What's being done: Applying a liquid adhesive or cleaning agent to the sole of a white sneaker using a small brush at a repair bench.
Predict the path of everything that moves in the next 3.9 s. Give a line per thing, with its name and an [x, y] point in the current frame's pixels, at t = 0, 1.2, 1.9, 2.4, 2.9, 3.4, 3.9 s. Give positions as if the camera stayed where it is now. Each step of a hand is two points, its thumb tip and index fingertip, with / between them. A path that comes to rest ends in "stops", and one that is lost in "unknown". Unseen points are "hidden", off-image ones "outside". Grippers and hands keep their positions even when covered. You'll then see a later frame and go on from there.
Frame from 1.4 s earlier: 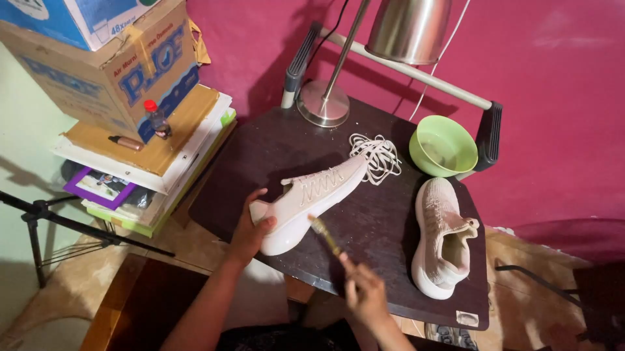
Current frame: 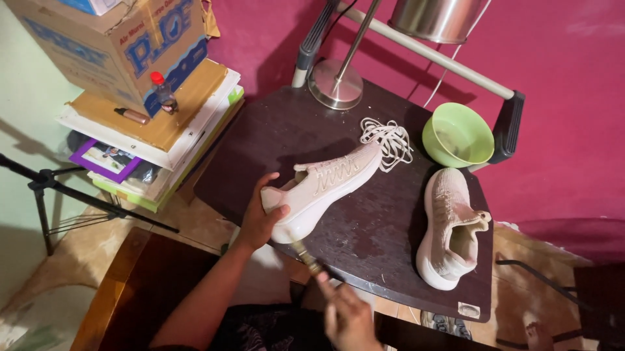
white knit sneaker: [319, 192] [306, 197] [288, 204] [287, 206] [288, 207] [293, 196] [314, 198]
yellow toothbrush: [311, 263] [380, 195] [378, 195] [377, 199] [377, 195] [384, 191] [347, 226]
left hand: [287, 208]/[278, 176] [279, 211]/[270, 180] [242, 217]/[245, 185] [243, 218]/[245, 185] [245, 221]/[246, 188] [255, 216]/[250, 198] [284, 211]/[273, 190]
right hand: [333, 299]/[323, 276] [393, 235]/[389, 214] [390, 229]/[387, 207] [390, 230]/[384, 208] [387, 224]/[384, 206] [395, 232]/[394, 210] [361, 261]/[357, 242]

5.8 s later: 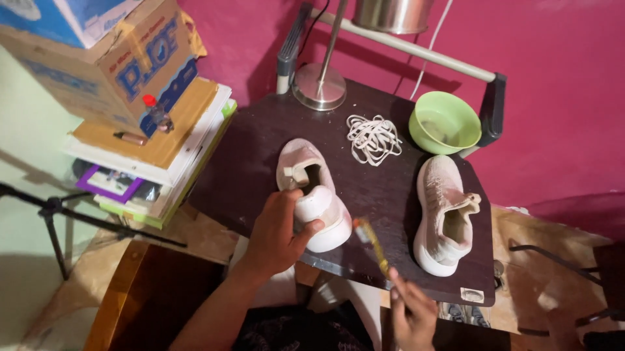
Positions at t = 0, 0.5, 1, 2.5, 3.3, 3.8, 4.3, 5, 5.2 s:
white knit sneaker: [312, 194] [308, 189] [311, 186] [311, 191] [318, 198] [323, 201] [309, 200] stops
yellow toothbrush: [379, 253] [363, 244] [369, 259] [355, 240] [387, 234] [387, 243] [344, 245] [293, 270] [293, 269]
left hand: [318, 224]/[303, 196] [315, 229]/[301, 206] [310, 226]/[298, 201] [300, 233]/[293, 209] [300, 240]/[296, 202] [317, 219]/[317, 208] [303, 205]/[291, 200] stops
right hand: [395, 290]/[396, 274] [377, 279]/[376, 262] [381, 288]/[381, 276] [376, 268]/[369, 251] [399, 260]/[405, 250] [395, 270]/[402, 262] [331, 278]/[335, 269] [276, 309]/[270, 308] [280, 321]/[269, 311]

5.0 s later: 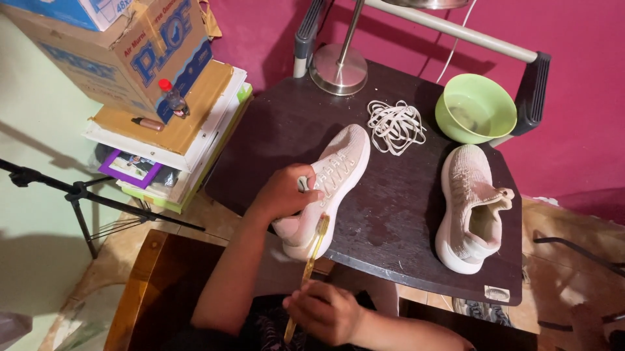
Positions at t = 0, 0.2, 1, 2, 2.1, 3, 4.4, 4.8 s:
white knit sneaker: [326, 190] [325, 190] [331, 176] [327, 175] [329, 175] [329, 174] [325, 173] [317, 184]
yellow toothbrush: [311, 265] [311, 263] [316, 259] [311, 265] [320, 234] [323, 234] [357, 169] [428, 173]
left hand: [318, 196]/[306, 190] [319, 195]/[307, 189] [327, 177]/[317, 171] [323, 175]/[311, 168] [323, 176]/[312, 170] [324, 176]/[316, 166] [319, 175]/[311, 165] [313, 182]/[308, 173]
right hand: [294, 304]/[287, 302] [297, 314]/[287, 304] [300, 298]/[297, 299] [294, 307]/[292, 306] [299, 268]/[301, 267] [310, 272]/[308, 274] [346, 206]/[341, 198] [444, 202]/[439, 191]

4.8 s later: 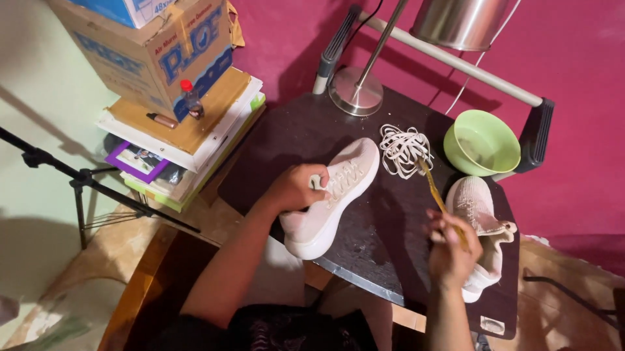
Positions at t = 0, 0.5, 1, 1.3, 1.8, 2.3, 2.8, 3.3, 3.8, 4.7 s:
white knit sneaker: [331, 197] [340, 169] stops
yellow toothbrush: [437, 198] [391, 235] [353, 217] [356, 230] [358, 220] [360, 219] [359, 202] [356, 192] [362, 180] [368, 127]
left hand: [327, 195]/[324, 185] [336, 171]/[330, 168] [336, 171]/[331, 167] [338, 173]/[335, 169] [338, 172]/[335, 167] [336, 172]/[333, 166] [332, 172]/[327, 166] [331, 171]/[329, 166] [334, 170]/[333, 166] [334, 170]/[335, 165]
right hand: [451, 227]/[446, 217] [406, 273]/[403, 250] [360, 264]/[360, 235] [362, 279]/[364, 249] [367, 268]/[363, 234] [370, 264]/[363, 233] [368, 244]/[365, 218] [366, 235]/[360, 203] [370, 225]/[366, 195] [374, 157]/[367, 135]

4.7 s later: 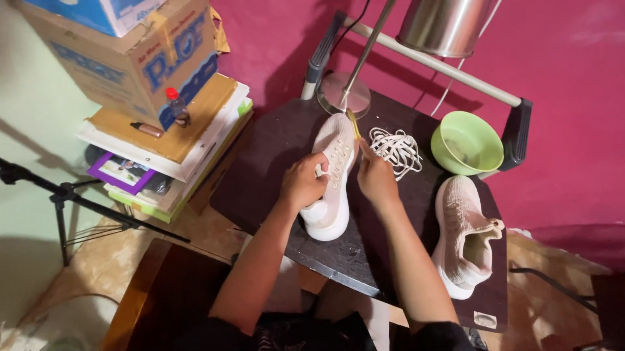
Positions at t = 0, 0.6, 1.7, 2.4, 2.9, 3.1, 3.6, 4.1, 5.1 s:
white knit sneaker: [329, 176] [331, 178] [333, 177] [337, 179] [326, 186] [313, 202] stops
yellow toothbrush: [357, 133] [359, 132] [353, 227] [364, 254] [393, 264] [395, 256] [374, 227] [369, 237] [369, 216]
left hand: [326, 176]/[327, 172] [331, 178]/[333, 174] [325, 179]/[325, 172] [344, 181]/[339, 176] [363, 231]/[351, 212] [372, 211]/[360, 205] [366, 209]/[354, 206] [370, 205]/[358, 199] [369, 206]/[360, 200]
right hand: [364, 162]/[357, 141] [367, 146]/[355, 133] [366, 279]/[363, 249] [372, 303]/[376, 279] [397, 305]/[399, 282] [393, 296]/[399, 270] [370, 268]/[375, 240] [360, 288]/[371, 253] [361, 262]/[369, 229]

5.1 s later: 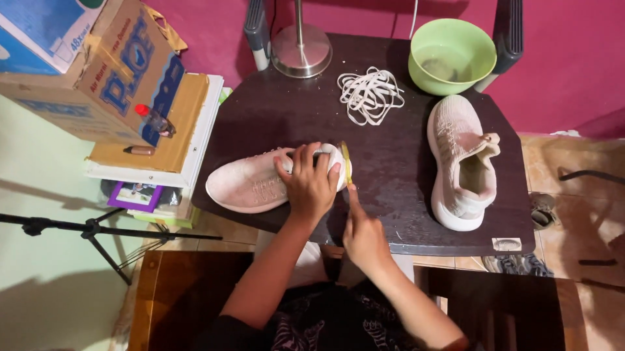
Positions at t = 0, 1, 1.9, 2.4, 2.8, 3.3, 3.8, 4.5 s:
white knit sneaker: [273, 178] [303, 187] [328, 206] [328, 208] [325, 206] stops
yellow toothbrush: [349, 172] [391, 193] [393, 200] [461, 73] [481, 74] [433, 115] [356, 200] [362, 175]
left hand: [336, 162]/[328, 158] [335, 145]/[309, 130] [340, 147]/[311, 126] [342, 150]/[312, 125] [336, 146]/[306, 123] [324, 145]/[297, 123] [329, 144]/[305, 123] [338, 149]/[316, 123]
right hand: [352, 220]/[352, 185] [396, 239]/[401, 211] [415, 235]/[397, 215] [467, 80]/[470, 77] [500, 95]/[493, 79] [464, 159]/[447, 131] [380, 254]/[367, 221] [377, 218]/[372, 189]

